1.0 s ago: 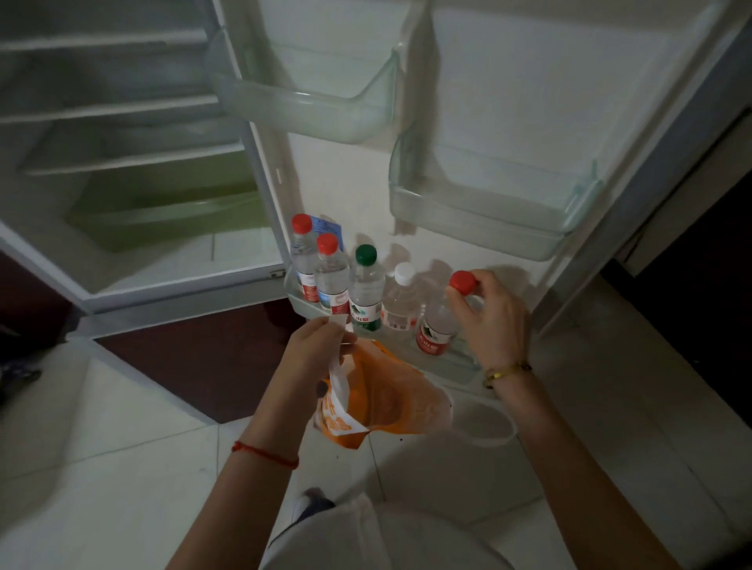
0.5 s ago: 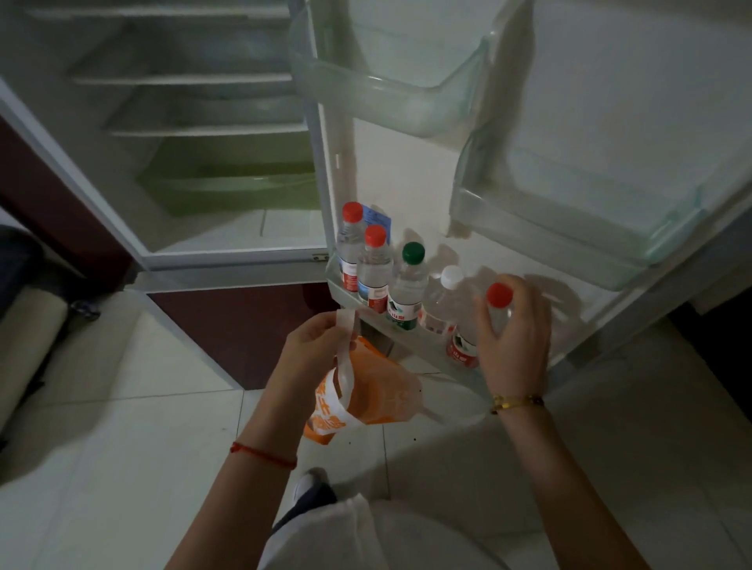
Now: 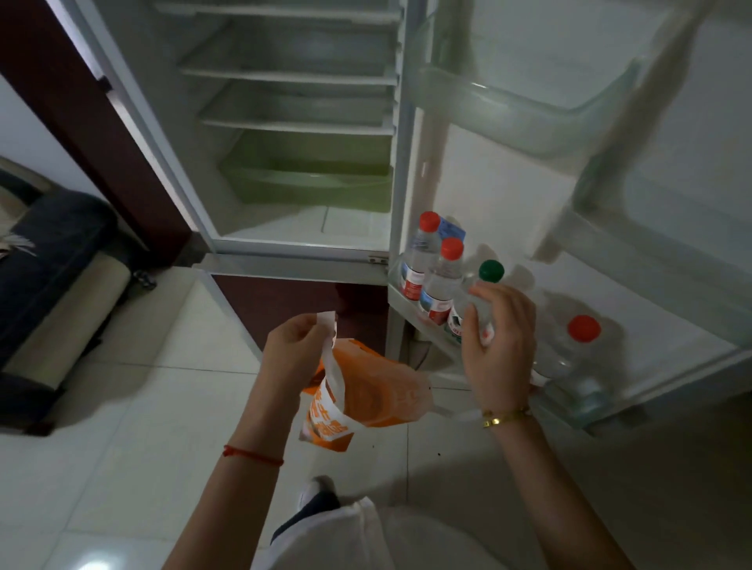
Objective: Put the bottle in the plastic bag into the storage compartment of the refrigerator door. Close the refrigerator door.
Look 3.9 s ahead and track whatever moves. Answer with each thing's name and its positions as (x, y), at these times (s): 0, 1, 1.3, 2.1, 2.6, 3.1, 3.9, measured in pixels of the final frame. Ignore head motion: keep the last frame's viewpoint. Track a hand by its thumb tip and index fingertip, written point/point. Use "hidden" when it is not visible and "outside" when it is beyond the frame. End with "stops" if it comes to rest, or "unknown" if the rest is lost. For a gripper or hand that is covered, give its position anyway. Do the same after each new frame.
upper refrigerator door: (570, 194) (570, 194) (570, 194) (650, 109) (647, 106) (643, 123) (437, 293)
left hand: (323, 326)/(336, 330) (353, 199)/(371, 182) (503, 208)/(531, 184) outside outside (660, 331)/(677, 330) outside
right hand: (469, 303)/(471, 290) (450, 249)/(457, 230) (604, 266)/(620, 241) outside outside outside outside

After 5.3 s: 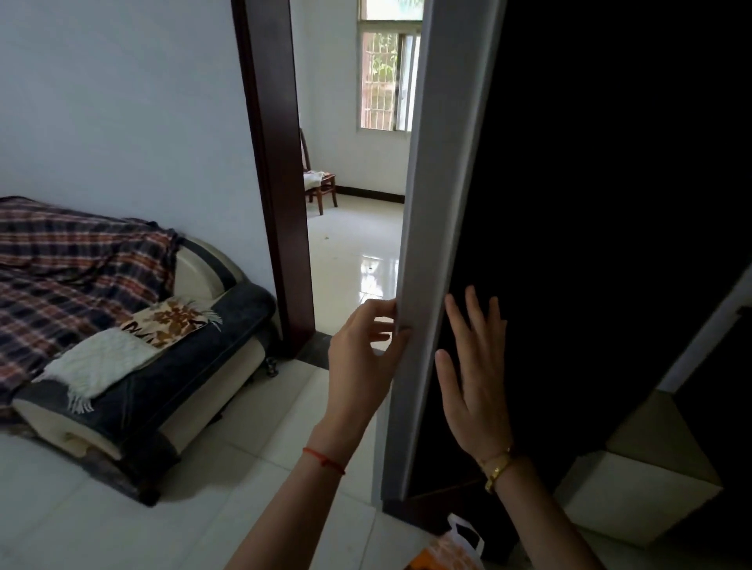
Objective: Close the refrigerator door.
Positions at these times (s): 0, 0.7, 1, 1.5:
upper refrigerator door: (576, 223) (503, 198) (509, 197) (500, 189)
left hand: (408, 331)/(400, 311) (392, 257)/(385, 234) (388, 245)/(376, 220) (388, 238)/(385, 221)
right hand: (444, 346)/(452, 299) (409, 271)/(422, 239) (408, 260)/(422, 230) (399, 257)/(426, 224)

